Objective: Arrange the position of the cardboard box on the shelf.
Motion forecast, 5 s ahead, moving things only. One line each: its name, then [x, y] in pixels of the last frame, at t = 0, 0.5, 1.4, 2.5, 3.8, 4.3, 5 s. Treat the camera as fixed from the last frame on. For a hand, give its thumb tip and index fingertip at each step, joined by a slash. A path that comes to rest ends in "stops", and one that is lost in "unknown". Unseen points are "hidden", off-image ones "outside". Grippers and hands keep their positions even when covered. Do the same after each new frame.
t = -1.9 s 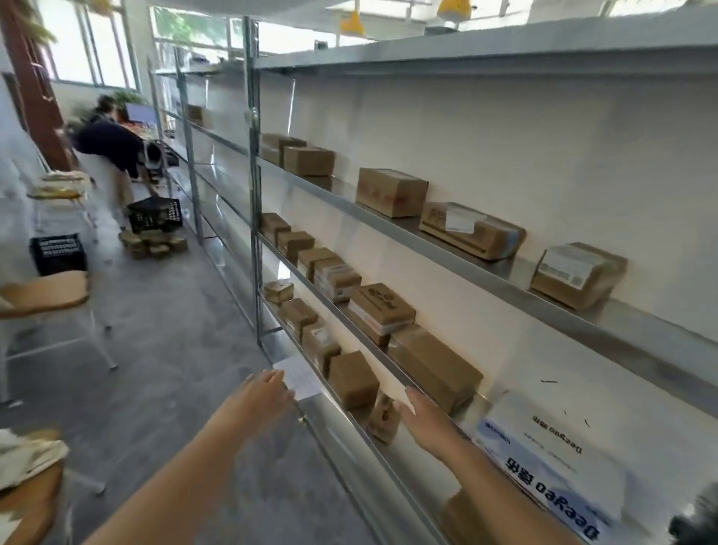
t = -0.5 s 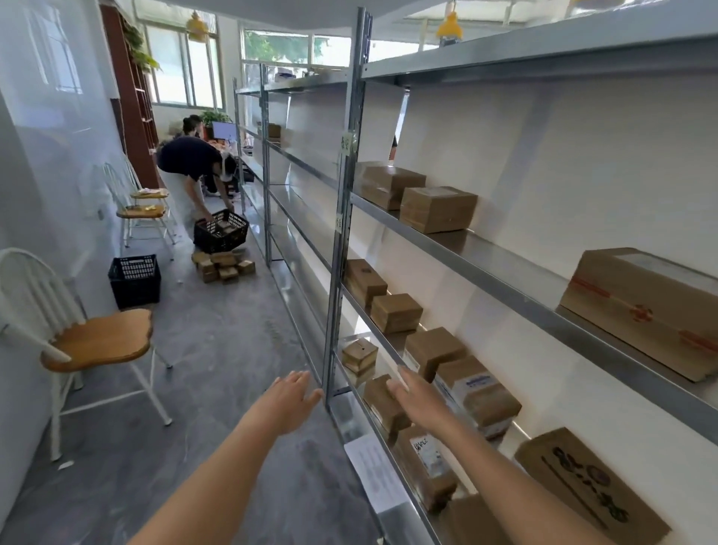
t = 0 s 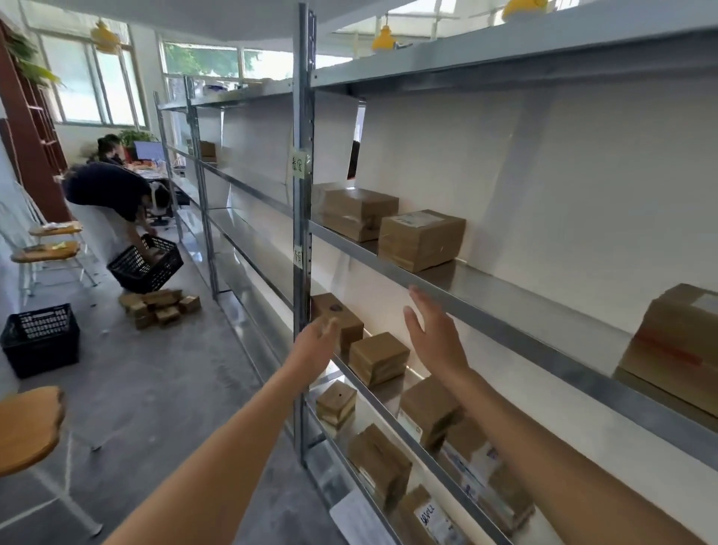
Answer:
cardboard box labeled 7186: [422, 239] [416, 237] [434, 232] [443, 253] [490, 281] stops
left hand: [339, 318]/[330, 315] [378, 208]/[384, 218] [384, 224]/[394, 208] [382, 222]/[399, 222] [318, 177]/[317, 165] [316, 188]/[326, 194] [313, 182]/[328, 182]
right hand: [403, 307]/[407, 286] [439, 228]/[449, 229] [417, 227]/[427, 219] [435, 225]/[421, 229] [361, 175]/[368, 177] [357, 195]/[372, 211] [373, 197]/[370, 200]

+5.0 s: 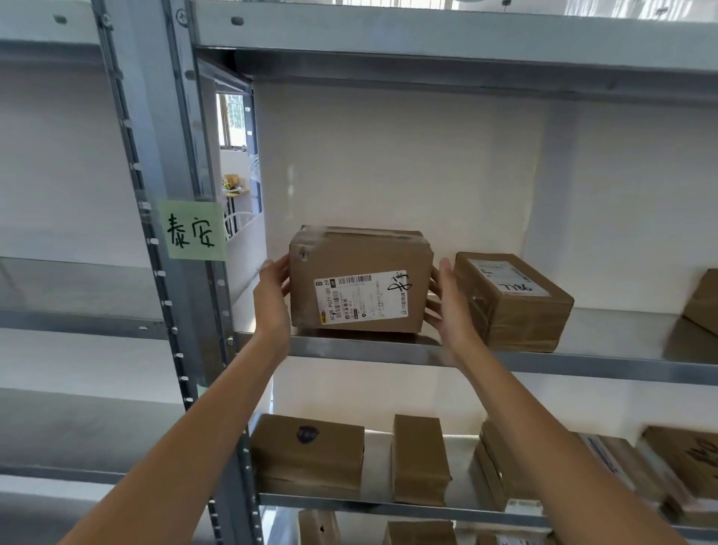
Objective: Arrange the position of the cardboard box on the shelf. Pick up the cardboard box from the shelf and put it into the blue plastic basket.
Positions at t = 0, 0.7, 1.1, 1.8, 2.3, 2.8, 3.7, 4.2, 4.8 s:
large clear-taped cardboard box: [360, 281] [357, 291] [357, 320] stops
long cardboard box labeled 超期: [309, 453] [309, 453] [309, 453] [309, 452] [329, 453] [330, 440] [335, 434] [344, 416] [443, 454]
left hand: [272, 261]/[295, 251] [274, 269]/[300, 270] [255, 326]/[251, 306] [289, 425]/[275, 415] [290, 435]/[271, 435] [271, 427]/[272, 424] [283, 402]/[294, 399] [287, 382]/[291, 382] [371, 403]/[377, 399]
right hand: [439, 263]/[415, 266] [437, 267]/[412, 279] [428, 334]/[429, 318] [366, 453]/[372, 449] [374, 447]/[379, 444] [384, 430]/[384, 433] [393, 437]/[381, 447] [405, 413]/[389, 418] [524, 477]/[502, 476]

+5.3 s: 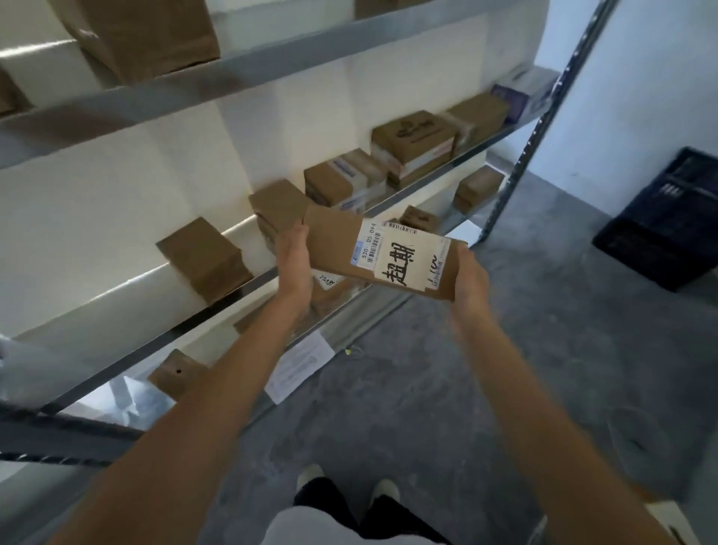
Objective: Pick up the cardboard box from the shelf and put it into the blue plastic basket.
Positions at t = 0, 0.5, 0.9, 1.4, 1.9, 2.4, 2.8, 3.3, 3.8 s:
long cardboard box labeled 超期: [384, 253] [498, 263] [599, 255] [678, 237] [707, 211] outside outside outside outside
left hand: [305, 228]/[313, 223] [459, 210]/[469, 202] [618, 180]/[616, 185] [679, 196]/[702, 224] [709, 183]/outside outside outside outside outside
right hand: [462, 249]/[440, 256] [564, 285]/[559, 293] [631, 274]/[600, 286] [713, 230]/[684, 246] outside/[708, 214] outside outside outside outside

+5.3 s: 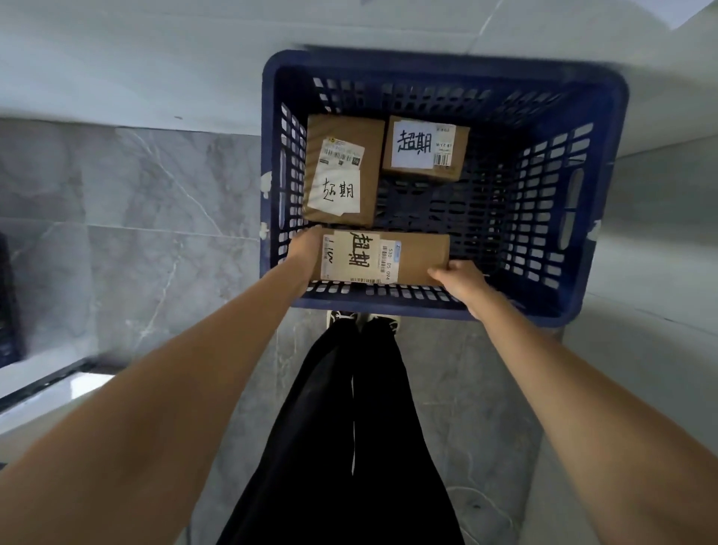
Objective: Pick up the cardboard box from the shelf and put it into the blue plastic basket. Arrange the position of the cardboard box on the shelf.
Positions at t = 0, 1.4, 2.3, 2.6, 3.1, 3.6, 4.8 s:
left hand: [323, 231]/[334, 237] [353, 278]/[329, 262] outside outside outside outside outside
right hand: [429, 267]/[433, 272] [390, 270]/[410, 243] outside outside outside outside outside

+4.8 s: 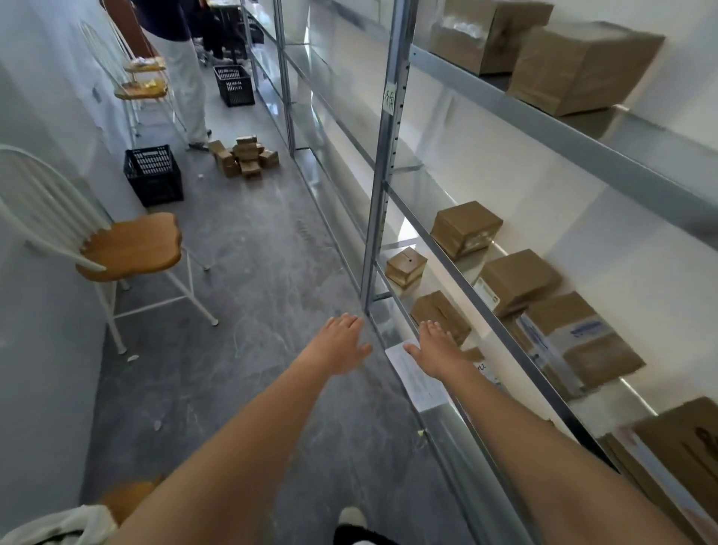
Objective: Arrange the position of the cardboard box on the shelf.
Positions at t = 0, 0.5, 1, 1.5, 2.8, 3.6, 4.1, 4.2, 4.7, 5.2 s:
small cardboard box labeled 7786: [466, 228] [466, 228] [466, 228] [464, 227] [463, 210] [472, 203] [466, 204] [473, 204] [456, 212] [459, 215]
left hand: [369, 341]/[360, 313] [351, 253]/[353, 238] [421, 208]/[423, 202] [453, 202]/[453, 206] [451, 184]/[459, 201] [469, 176]/[466, 195] [492, 174]/[498, 176] [489, 166]/[490, 172] [457, 192]/[458, 196] [486, 175]/[494, 173]
right hand: [407, 342]/[425, 319] [414, 271]/[436, 260] [456, 215]/[476, 229] [492, 219]/[485, 233] [487, 215]/[470, 219] [481, 212]/[473, 223] [464, 202]/[489, 218] [472, 202]/[482, 223] [473, 217]/[459, 220] [512, 226]/[521, 240]

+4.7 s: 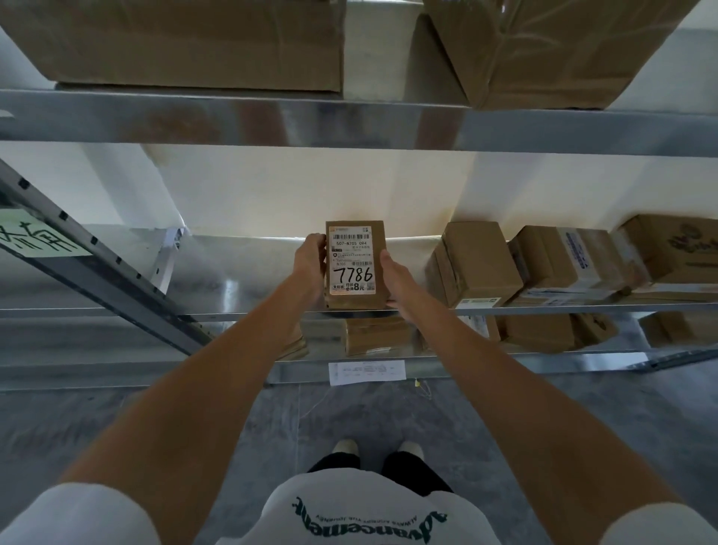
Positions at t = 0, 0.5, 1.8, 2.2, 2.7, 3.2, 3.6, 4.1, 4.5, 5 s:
small cardboard box marked 3644: [477, 263] [477, 263] [457, 247] [460, 254] [455, 256] stops
left hand: [325, 241]/[337, 247] [351, 197]/[345, 182] [427, 246]/[443, 247] [432, 246]/[451, 250] [425, 243]/[437, 249] [453, 231]/[433, 213] [545, 242]/[537, 254] [533, 266]/[536, 263] [536, 261]/[542, 253] [534, 255]/[536, 255]
right hand: [387, 253]/[364, 267] [451, 229]/[454, 228] [484, 261]/[477, 249] [485, 246]/[462, 259] [483, 249]/[469, 261] [534, 241]/[518, 248] [638, 250]/[643, 250] [637, 254]/[606, 265] [653, 246]/[612, 259] [644, 247]/[611, 255]

